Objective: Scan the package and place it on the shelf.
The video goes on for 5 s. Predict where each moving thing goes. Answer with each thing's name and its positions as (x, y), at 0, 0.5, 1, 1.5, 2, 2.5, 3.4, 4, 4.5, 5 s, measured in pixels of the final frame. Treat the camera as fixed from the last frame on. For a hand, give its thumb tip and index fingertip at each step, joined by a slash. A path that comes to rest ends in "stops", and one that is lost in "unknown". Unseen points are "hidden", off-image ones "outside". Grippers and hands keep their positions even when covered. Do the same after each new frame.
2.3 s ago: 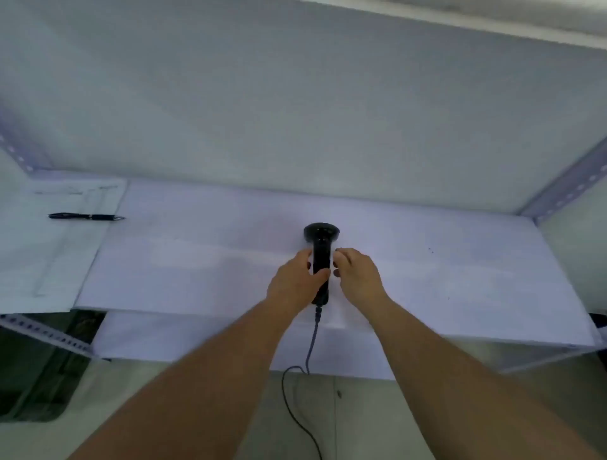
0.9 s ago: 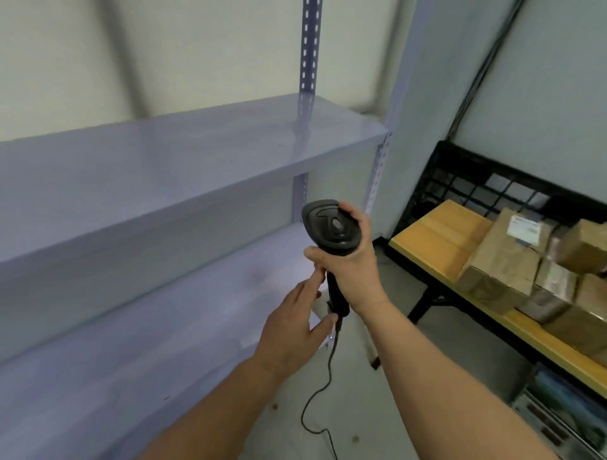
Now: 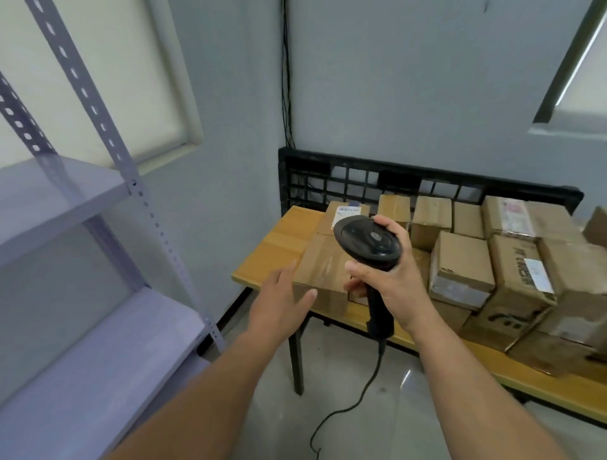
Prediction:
black corded barcode scanner: (372, 261) (397, 243) (359, 234) (336, 235) (330, 247) (352, 253) (320, 223) (331, 236) (313, 207) (197, 188)
tall taped cardboard box with label: (322, 270) (328, 261) (317, 266) (287, 264) (283, 246) (305, 242) (273, 218) (274, 215) (206, 154) outside
left hand: (315, 285)/(292, 254) (353, 277)/(316, 254) (317, 270)/(299, 259) (277, 245)/(278, 238) (268, 253)/(264, 238) (281, 263)/(290, 245) (272, 241)/(238, 203) (277, 239)/(239, 202) (203, 178)/(173, 153) outside
right hand: (346, 268)/(369, 219) (368, 247)/(399, 209) (339, 240)/(362, 204) (317, 239)/(340, 204) (310, 253)/(332, 215) (329, 250)/(355, 219) (291, 239)/(319, 175) (305, 256)/(321, 191) (287, 231)/(302, 153) (176, 216)/(167, 129)

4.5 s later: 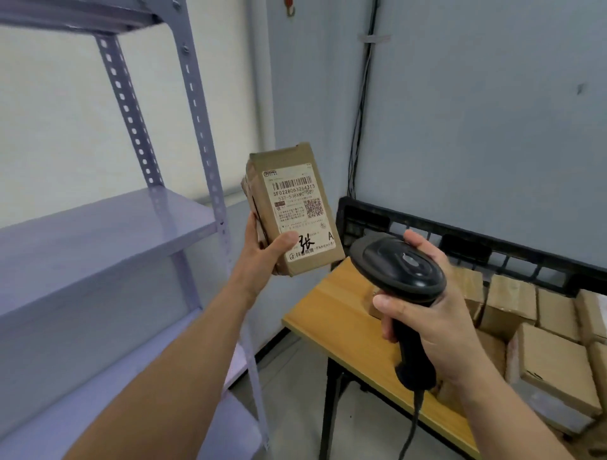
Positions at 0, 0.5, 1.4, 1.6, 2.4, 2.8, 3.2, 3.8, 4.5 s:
black corded barcode scanner: (404, 289) (297, 252) (207, 203) (199, 203) (231, 205) (322, 226) (422, 256) (463, 263) (453, 268)
tall taped cardboard box with label: (294, 210) (142, 179) (139, 196) (140, 188) (140, 175) stops
cardboard box with blue tape: (396, 278) (396, 278) (396, 278) (396, 278) (396, 278) (396, 278) (396, 278) (396, 278) (410, 273)
left hand: (293, 235)/(272, 208) (135, 184)/(123, 186) (146, 190)/(98, 154) (147, 182)/(103, 149) (158, 168)/(97, 130) (185, 166)/(146, 154) (338, 251)/(328, 236) (392, 275)/(379, 265) (393, 272)/(387, 275)
right hand: (375, 309)/(397, 234) (273, 273)/(283, 199) (191, 220)/(195, 163) (185, 222)/(188, 166) (217, 219)/(229, 172) (303, 241)/(317, 188) (400, 268)/(418, 218) (443, 269)/(465, 233) (437, 272)/(459, 245)

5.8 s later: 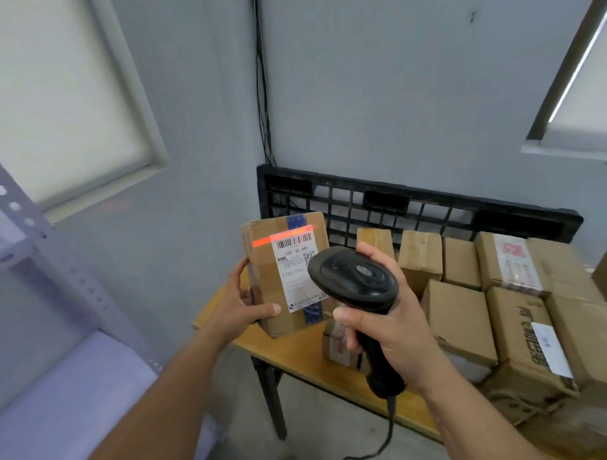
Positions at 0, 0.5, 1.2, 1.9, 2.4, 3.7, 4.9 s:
black corded barcode scanner: (361, 300) (316, 325) outside outside outside (182, 342) (476, 322)
cardboard box with blue tape: (289, 273) (240, 284) outside outside outside outside outside
small box marked 1512 with red-and-white tape: (340, 345) (340, 345) (340, 345) (340, 345) (340, 345) (340, 345) (349, 318)
left hand: (281, 310)/(252, 258) (238, 332)/(193, 266) outside outside outside (102, 287)/(85, 262) (353, 323)/(333, 311)
right hand: (334, 320)/(353, 246) (281, 351)/(307, 254) outside outside outside (148, 387)/(163, 271) (442, 334)/(470, 267)

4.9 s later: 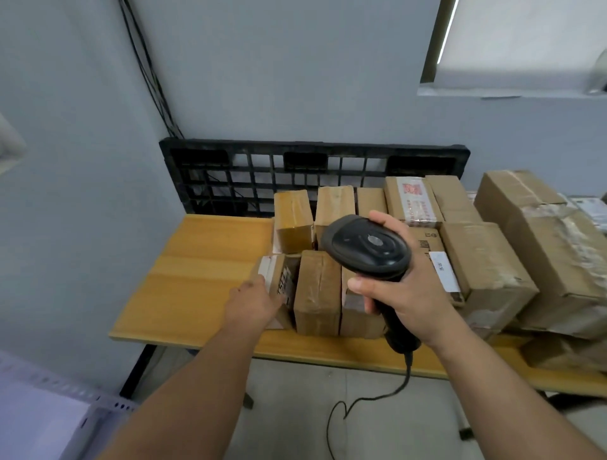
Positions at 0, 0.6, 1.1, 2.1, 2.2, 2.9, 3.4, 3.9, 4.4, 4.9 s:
black corded barcode scanner: (376, 267) (327, 274) (328, 283) (345, 270) (349, 267) (182, 285) outside outside outside outside
small box marked 1512 with red-and-white tape: (276, 287) (246, 295) (251, 313) (244, 226) (245, 224) outside hidden hidden hidden hidden
left hand: (281, 290)/(261, 284) (244, 312)/(232, 273) (241, 323)/(233, 292) (229, 223)/(218, 203) (227, 222)/(215, 202) outside unknown
right hand: (349, 285)/(365, 216) (302, 292)/(316, 223) (304, 305)/(316, 230) (320, 293)/(326, 213) (325, 293)/(332, 208) (155, 339)/(127, 208) outside unknown

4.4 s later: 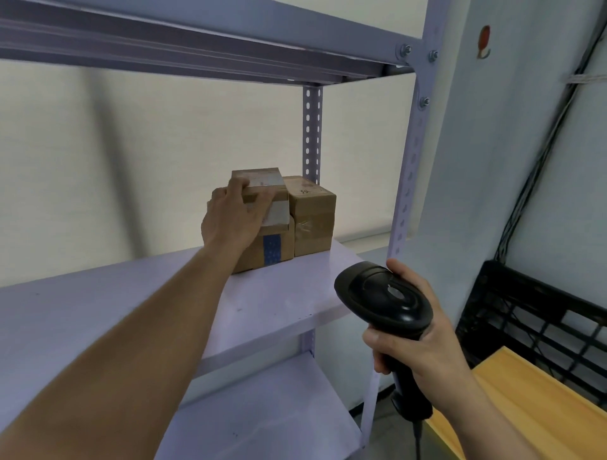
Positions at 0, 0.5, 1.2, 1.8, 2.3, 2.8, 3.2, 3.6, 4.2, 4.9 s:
black corded barcode scanner: (391, 321) (393, 324) outside hidden hidden hidden hidden outside hidden hidden
left hand: (265, 188)/(244, 178) (268, 199)/(248, 176) (426, 341)/(391, 297) outside outside outside outside outside outside outside
right hand: (363, 343)/(384, 264) (363, 344)/(387, 269) outside/(606, 401) unknown

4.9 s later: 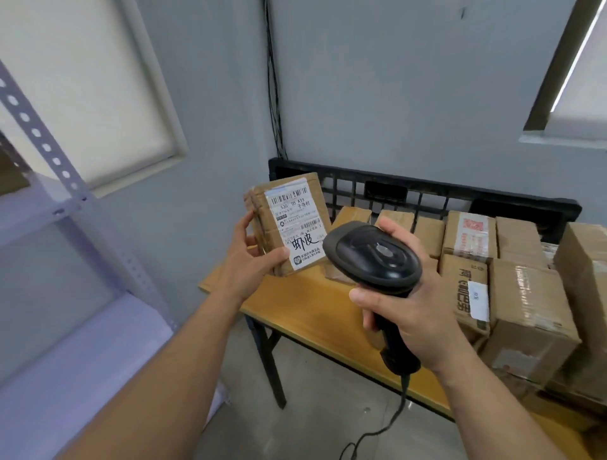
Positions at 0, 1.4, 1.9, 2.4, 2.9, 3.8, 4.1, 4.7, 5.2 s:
black corded barcode scanner: (380, 279) outside outside outside outside (407, 304) (489, 304) (494, 291) (451, 276)
taped brown box with handwritten characters on label: (289, 223) outside outside outside outside hidden hidden hidden hidden
cardboard box with white tape and handwritten number: (398, 285) (398, 285) (398, 285) (398, 285) (398, 285) (398, 285) (398, 285) (390, 272) (370, 239)
left hand: (287, 249)/(256, 210) outside outside outside outside (356, 286)/(343, 261) (409, 279)/(408, 260) (408, 281)/(381, 256) (368, 279)/(344, 215)
right hand: (349, 299)/(375, 220) outside outside outside outside (374, 322)/(398, 246) (453, 312)/(488, 248) (458, 298)/(504, 239) (416, 283)/(456, 222)

